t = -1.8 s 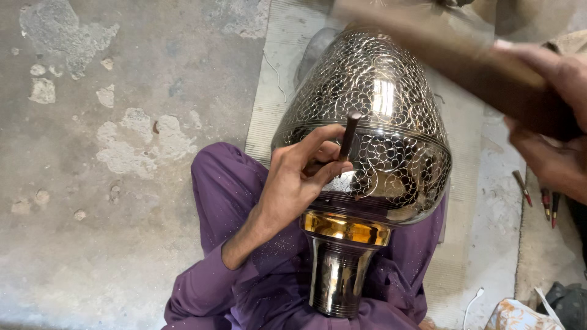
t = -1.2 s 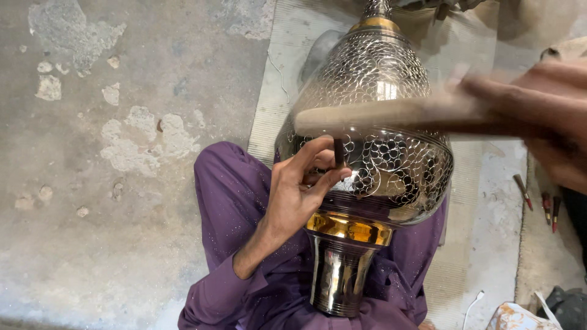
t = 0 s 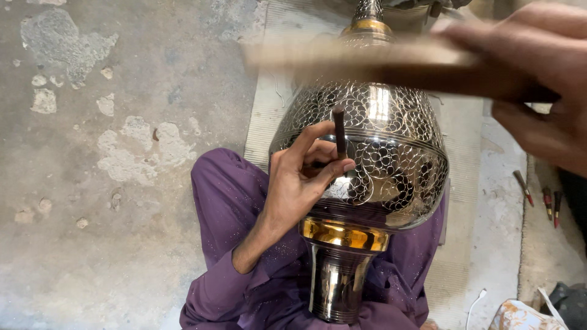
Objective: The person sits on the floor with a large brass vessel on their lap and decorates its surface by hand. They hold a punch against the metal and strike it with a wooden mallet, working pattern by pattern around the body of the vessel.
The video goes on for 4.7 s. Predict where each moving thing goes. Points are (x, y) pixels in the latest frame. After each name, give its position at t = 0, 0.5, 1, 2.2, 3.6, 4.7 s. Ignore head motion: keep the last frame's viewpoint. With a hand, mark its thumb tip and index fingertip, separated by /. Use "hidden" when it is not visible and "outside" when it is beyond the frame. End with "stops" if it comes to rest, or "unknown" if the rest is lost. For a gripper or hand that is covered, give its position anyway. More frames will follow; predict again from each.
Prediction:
dark metal punch: (340, 135) (378, 153) (396, 183) (396, 205) (362, 148) (346, 129)
wooden stick mallet: (404, 66) (506, 104) (557, 225) (550, 251) (464, 119) (451, 82)
left hand: (349, 164)/(340, 126) (359, 174)/(378, 140) (362, 190)/(393, 174) (349, 172)/(397, 188) (349, 173)/(359, 137) (351, 161)/(346, 124)
right hand: (497, 98)/(450, 41) (512, 166)/(516, 109) (514, 198)/(538, 182) (506, 217)/(521, 209) (517, 147)/(505, 122) (523, 121)/(502, 62)

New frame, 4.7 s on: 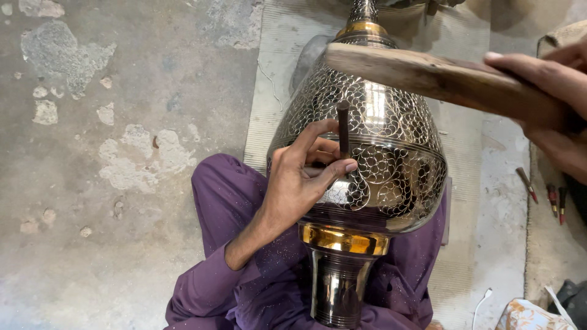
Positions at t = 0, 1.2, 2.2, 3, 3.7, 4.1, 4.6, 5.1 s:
dark metal punch: (344, 132) (389, 165) (401, 195) (403, 198) (391, 164) (372, 158) (357, 130) (356, 129)
wooden stick mallet: (449, 81) (565, 165) (506, 216) (555, 246) (565, 168) (473, 156) (485, 124) (476, 60)
left hand: (350, 163)/(344, 126) (362, 182)/(390, 156) (364, 192)/(405, 185) (355, 174)/(404, 183) (360, 179)/(389, 149) (356, 180)/(376, 142) (359, 159)/(359, 123) (356, 164)/(355, 125)
right hand: (524, 118)/(500, 60) (505, 181)/(512, 165) (513, 218)/(533, 213) (517, 218)/(526, 212) (530, 191)/(529, 165) (522, 173)/(524, 162) (511, 167)/(519, 121) (516, 109)/(527, 50)

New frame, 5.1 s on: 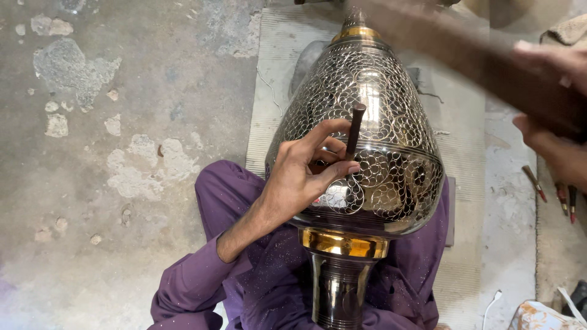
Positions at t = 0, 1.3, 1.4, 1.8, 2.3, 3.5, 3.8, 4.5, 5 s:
dark metal punch: (354, 133) (401, 200) (400, 168) (398, 183) (395, 191) (379, 140) (390, 157) (387, 157) (375, 140)
wooden stick mallet: (472, 60) (484, 211) (501, 184) (500, 172) (475, 199) (514, 159) (494, 157) (483, 157) (488, 152)
left hand: (356, 167)/(353, 129) (353, 183)/(402, 192) (366, 182)/(401, 160) (364, 191)/(403, 175) (359, 189)/(397, 181) (357, 163)/(376, 130) (360, 174)/(391, 144) (361, 174)/(388, 144) (356, 166)/(374, 131)
right hand: (516, 107)/(523, 48) (510, 221)/(524, 197) (511, 214)/(532, 190) (508, 217)/(542, 181) (505, 214)/(516, 186) (509, 206)/(543, 157) (501, 211)/(532, 169) (526, 197)/(541, 154) (529, 202)/(535, 146)

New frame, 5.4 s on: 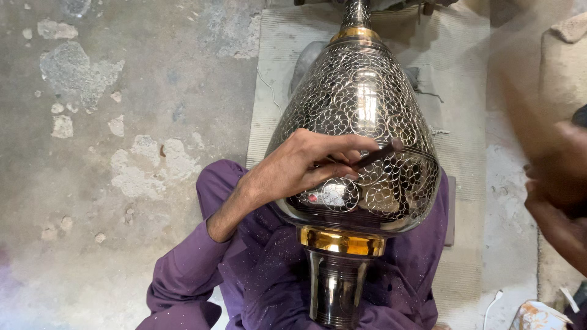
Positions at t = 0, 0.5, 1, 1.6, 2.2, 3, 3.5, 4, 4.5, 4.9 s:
dark metal punch: (376, 156) (326, 144) (314, 154) (321, 152) (351, 140) (401, 197) (334, 150) (330, 152) (331, 150) (381, 170)
wooden stick mallet: (532, 110) (443, 161) (389, 101) (354, 112) (426, 69) (454, 206) (473, 156) (429, 102) (390, 116) (519, 150)
left hand: (352, 175)/(374, 142) (342, 168)/(321, 131) (336, 166)/(313, 144) (341, 167)/(318, 144) (353, 166)/(353, 131) (357, 190)/(405, 190) (346, 173)/(335, 137) (343, 172)/(330, 137) (346, 170)/(330, 141) (375, 191)/(394, 151)
right hand: (525, 192)/(526, 138) (497, 206)/(488, 155) (480, 131)/(447, 81) (443, 106)/(401, 76) (495, 135)/(484, 60) (470, 222)/(492, 204) (479, 207)/(501, 163) (493, 122)/(443, 70) (486, 126)/(433, 72) (443, 216)/(444, 206)

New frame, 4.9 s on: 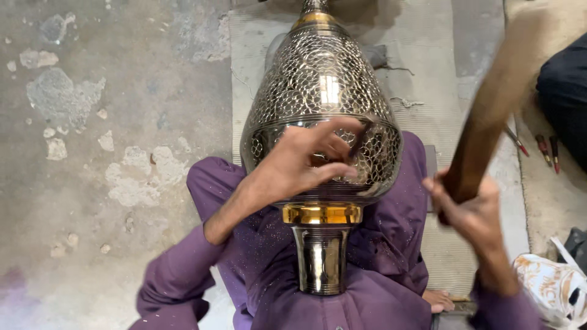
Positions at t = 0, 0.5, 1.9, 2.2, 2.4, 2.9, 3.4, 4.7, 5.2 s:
dark metal punch: (356, 147) (388, 176) (388, 196) (390, 196) (392, 195) (389, 204) (388, 207) (387, 187) (390, 199)
wooden stick mallet: (491, 110) (478, 197) (505, 241) (485, 238) (479, 221) (437, 223) (441, 240) (432, 213) (492, 242)
left hand: (353, 168)/(364, 127) (362, 185)/(395, 167) (363, 184)/(391, 183) (362, 183)/(397, 182) (362, 185)/(399, 179) (362, 187)/(399, 189) (360, 191)/(396, 193) (359, 186)/(392, 179) (357, 181)/(394, 184)
right hand: (428, 185)/(429, 175) (414, 224)/(424, 224) (416, 232)/(429, 230) (406, 234)/(417, 234) (408, 239)/(420, 236) (401, 239)/(416, 237) (404, 239)/(412, 238) (412, 240)/(430, 243) (426, 239)/(437, 235)

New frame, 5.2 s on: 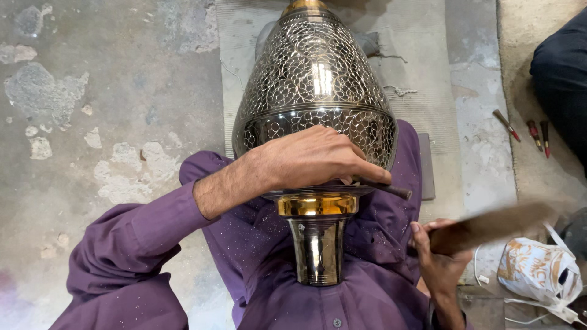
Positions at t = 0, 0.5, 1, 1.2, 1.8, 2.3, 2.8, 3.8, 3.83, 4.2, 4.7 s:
dark metal punch: (385, 188) (376, 164) (338, 147) (328, 146) (355, 148) (377, 170) (384, 188) (387, 195) (384, 193) (392, 186) (376, 152)
wooden stick mallet: (486, 227) (476, 201) (525, 82) (390, 110) (412, 130) (481, 201) (509, 239) (493, 233) (438, 215) (510, 227) (524, 166)
left hand: (352, 171)/(389, 173) (350, 168)/(378, 152) (335, 162)/(337, 131) (328, 162)/(322, 132) (337, 166)/(353, 139) (345, 171)/(380, 156) (353, 174)/(388, 172) (357, 180)/(396, 180) (358, 180)/(396, 179) (352, 171)/(394, 167) (348, 165)/(373, 136)
right hand: (421, 227)/(432, 223) (434, 207)/(453, 205) (465, 150)/(489, 117) (466, 135)/(451, 90) (472, 159)/(476, 127) (454, 200)/(480, 187) (431, 212)/(456, 214) (429, 213)/(444, 210) (432, 213)/(448, 211) (441, 209)/(466, 203) (471, 166)/(494, 145)

